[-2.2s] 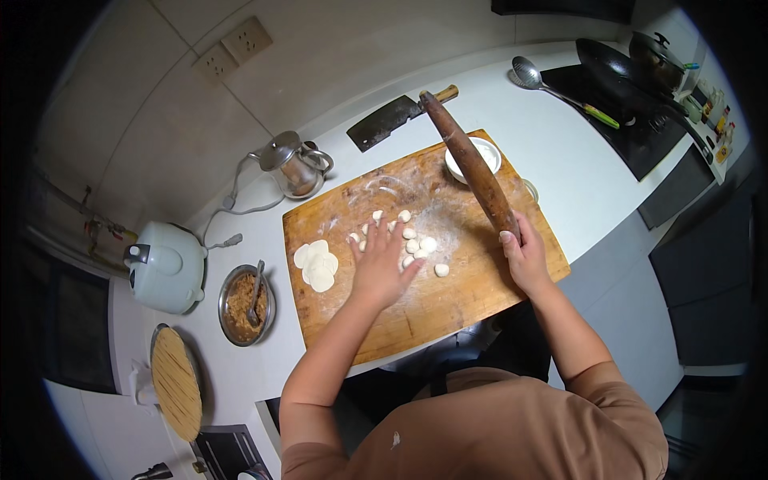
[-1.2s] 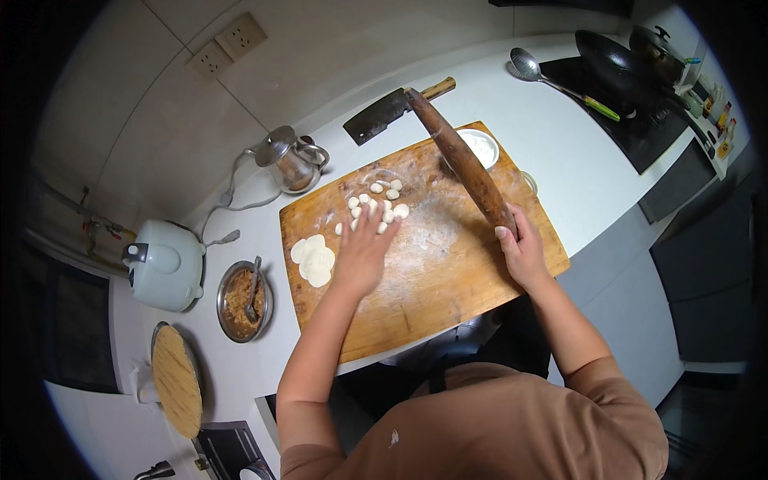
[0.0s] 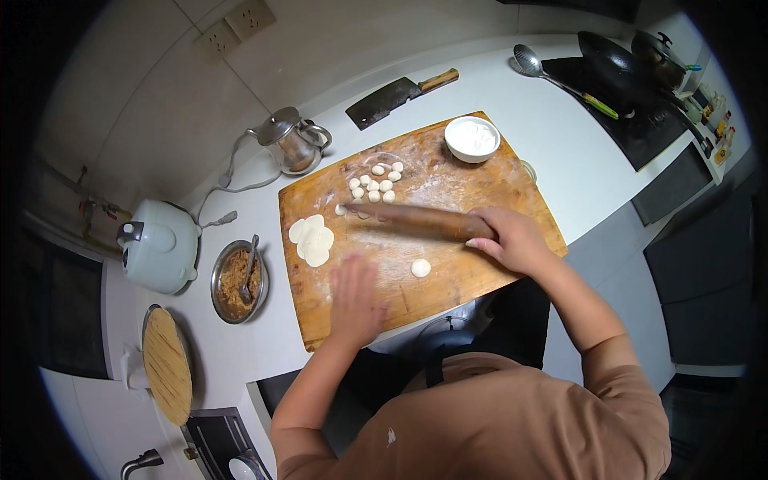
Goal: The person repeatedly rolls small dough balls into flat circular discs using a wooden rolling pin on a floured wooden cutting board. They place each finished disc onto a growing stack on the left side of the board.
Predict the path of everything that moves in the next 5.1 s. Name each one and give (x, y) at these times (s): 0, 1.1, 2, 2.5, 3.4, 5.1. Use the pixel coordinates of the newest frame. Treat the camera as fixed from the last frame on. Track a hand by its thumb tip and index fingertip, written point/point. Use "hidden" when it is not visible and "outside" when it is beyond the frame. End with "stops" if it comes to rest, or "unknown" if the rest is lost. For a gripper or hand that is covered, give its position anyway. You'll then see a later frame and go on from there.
wooden rolling pin: (430, 222) (412, 252) (427, 291) (409, 263) (408, 279) (419, 298)
piece of white dough: (420, 268) (418, 267) (410, 257) (407, 259) (402, 264) (409, 265)
left hand: (390, 299)/(377, 258) (375, 276)/(361, 238) (400, 267)/(404, 250) (382, 290)/(363, 247) (378, 321)/(361, 272) (400, 257)/(390, 254)
right hand: (471, 245)/(476, 219) (424, 243)/(424, 199) (455, 291)/(439, 270) (424, 265)/(416, 231) (432, 303)/(422, 254) (453, 294)/(439, 279)

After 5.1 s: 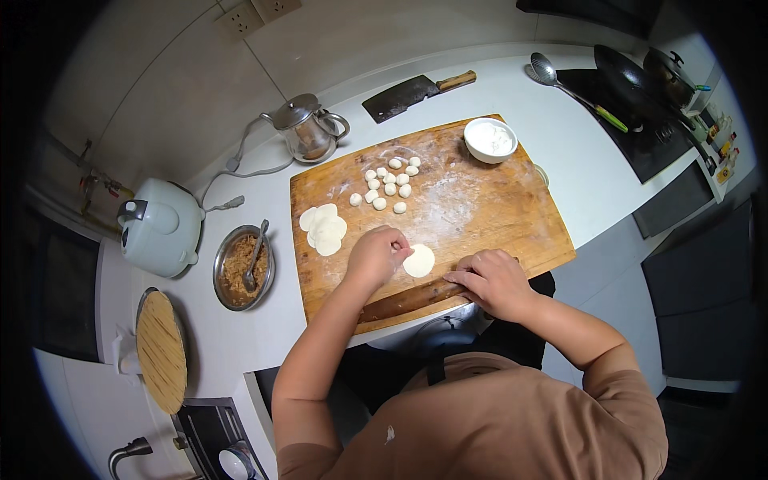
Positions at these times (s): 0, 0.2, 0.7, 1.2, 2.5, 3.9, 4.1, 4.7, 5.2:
wooden rolling pin: (430, 294) (428, 293) (429, 283) (440, 279) (417, 241) (443, 255) (457, 245) (473, 238) (472, 240)
piece of white dough: (419, 260) (419, 261) (332, 229) stops
piece of white dough: (379, 204) (379, 204) (379, 204) hidden (418, 252) (430, 257) (445, 245) (432, 157) (424, 158)
left hand: (410, 252)/(400, 249) (414, 258)/(407, 255) (339, 221)/(339, 200) (388, 268)/(399, 243) (382, 261)/(364, 219) (425, 249)/(425, 249) (437, 238)/(434, 231) (427, 151)/(424, 142) (434, 183)/(420, 156)
right hand: (463, 291)/(450, 275) (463, 290)/(449, 275) (467, 281)/(451, 266) (483, 273)/(468, 261) (434, 232)/(433, 196) (466, 250)/(454, 238) (481, 243)/(469, 229) (507, 233)/(498, 220) (506, 236)/(497, 223)

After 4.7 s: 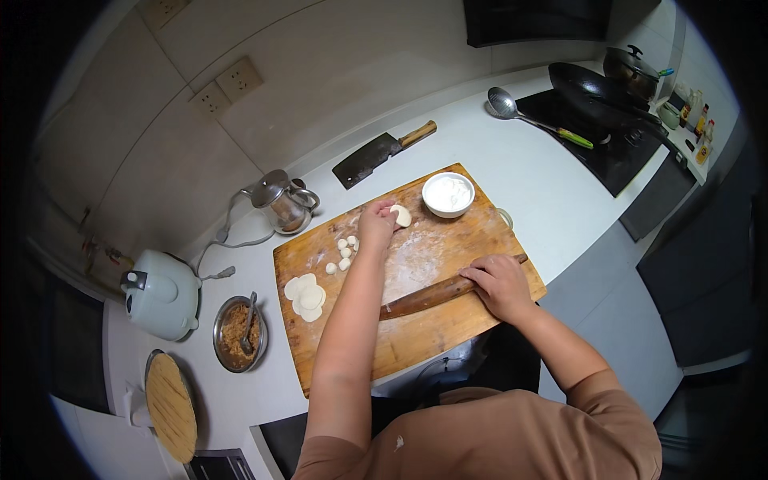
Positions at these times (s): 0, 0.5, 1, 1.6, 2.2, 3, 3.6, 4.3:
wooden rolling pin: (442, 292) (441, 294) (440, 295) (438, 296) (441, 294) (442, 299) (423, 315) (403, 301)
piece of white dough: (401, 216) (393, 219) (380, 225) (413, 238) (396, 222) (426, 245) (403, 305) hidden
left hand: (396, 211)/(392, 202) (405, 242)/(390, 216) (400, 249)/(376, 225) (407, 240)/(410, 225) (394, 230)/(392, 208) (428, 271)/(423, 234) (383, 360)/(372, 317) (377, 340)/(354, 302)
right hand: (475, 282)/(463, 272) (474, 285)/(463, 274) (475, 285)/(463, 275) (473, 284)/(461, 274) (473, 284)/(463, 275) (472, 287)/(459, 279) (455, 313)/(438, 296) (413, 303)/(405, 268)

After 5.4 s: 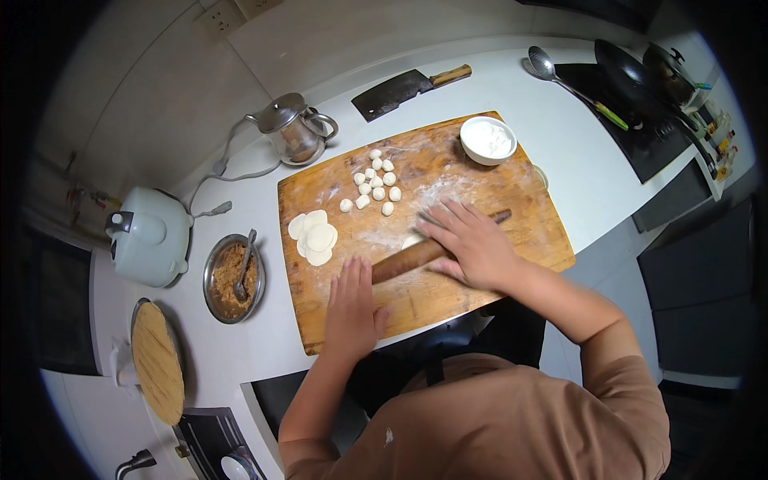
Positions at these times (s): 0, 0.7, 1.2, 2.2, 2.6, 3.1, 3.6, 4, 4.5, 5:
wooden rolling pin: (422, 252) (433, 277) (436, 285) (446, 298) (447, 296) (415, 271) (408, 268) (400, 255) (423, 289) (428, 282)
piece of white dough: (412, 245) (418, 249) (388, 249) (319, 237) stops
piece of white dough: (346, 205) (346, 205) (346, 205) hidden hidden (402, 263) (398, 258) (398, 269) (405, 263) (414, 265)
left hand: (385, 302)/(361, 257) (402, 250)/(394, 233) (377, 244)/(374, 229) (429, 268)/(439, 230) (442, 271)/(451, 230) (373, 307)/(360, 260) (374, 311)/(356, 264) (362, 278)/(345, 248) (399, 260)/(390, 254) (381, 303)/(378, 276)
right hand: (431, 265)/(423, 221) (458, 291)/(448, 256) (464, 291)/(453, 264) (475, 296)/(457, 275) (477, 292)/(460, 271) (440, 279)/(427, 254) (423, 280)/(412, 235) (413, 260)/(405, 216) (451, 293)/(436, 268) (454, 290)/(446, 263)

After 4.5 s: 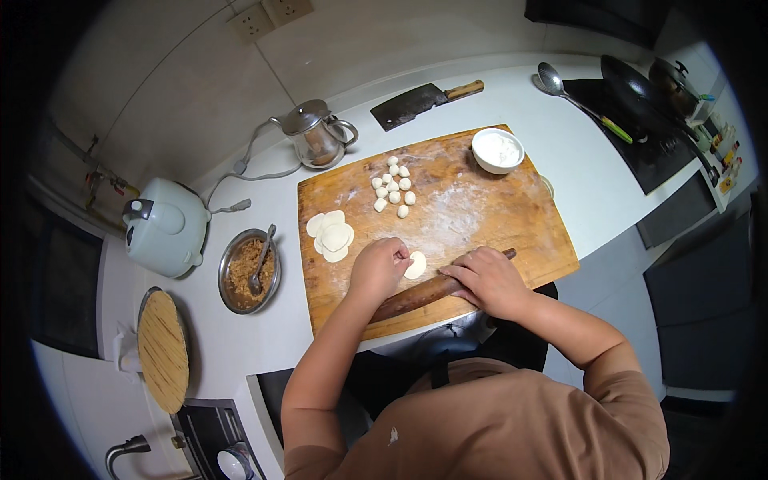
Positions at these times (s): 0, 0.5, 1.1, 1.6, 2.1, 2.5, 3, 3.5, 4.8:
wooden rolling pin: (432, 289) (436, 283) (426, 273) (417, 268) (424, 254) (432, 294) (432, 298) (425, 259) (458, 191)
left hand: (410, 262)/(401, 256) (392, 302)/(389, 276) (392, 307)/(376, 260) (383, 300)/(364, 256) (388, 272)/(379, 234) (401, 277)/(412, 253) (392, 295)/(401, 267) (386, 275)/(379, 238) (411, 261)/(405, 257)
right hand: (459, 294)/(445, 270) (462, 292)/(454, 265) (445, 279)/(438, 238) (432, 273)/(428, 229) (448, 260)/(454, 219) (459, 304)/(444, 280) (460, 305)/(441, 286) (445, 269)/(438, 241) (493, 227)/(498, 198)

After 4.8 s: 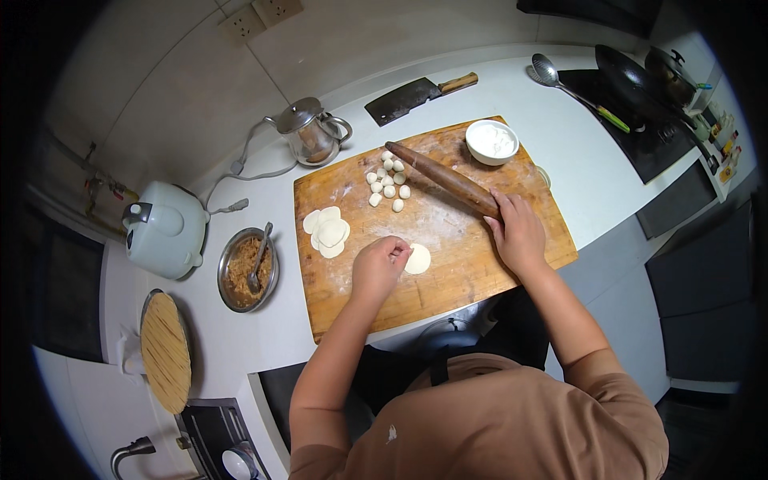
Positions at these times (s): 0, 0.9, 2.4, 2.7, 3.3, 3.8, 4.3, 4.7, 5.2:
wooden rolling pin: (454, 182) (454, 178) (434, 260) (412, 249) (425, 269) (439, 282) (421, 255) (424, 272) (422, 266)
piece of white dough: (416, 258) (332, 232) stops
piece of white dough: (376, 199) (378, 198) (414, 253) stops
left hand: (408, 254)/(402, 251) (382, 226)/(379, 203) (373, 283)/(348, 244) (376, 275)/(355, 237) (398, 267)/(390, 246) (418, 262)/(409, 251) (381, 281)/(369, 241) (384, 309)/(370, 263) (383, 279)/(375, 252)
right hand: (490, 219)/(494, 189) (491, 218)/(496, 188) (467, 261)/(454, 239) (426, 249)/(418, 214) (453, 276)/(438, 249) (467, 279)/(450, 265) (435, 256)/(430, 220) (437, 281)/(432, 238) (444, 271)/(436, 235)

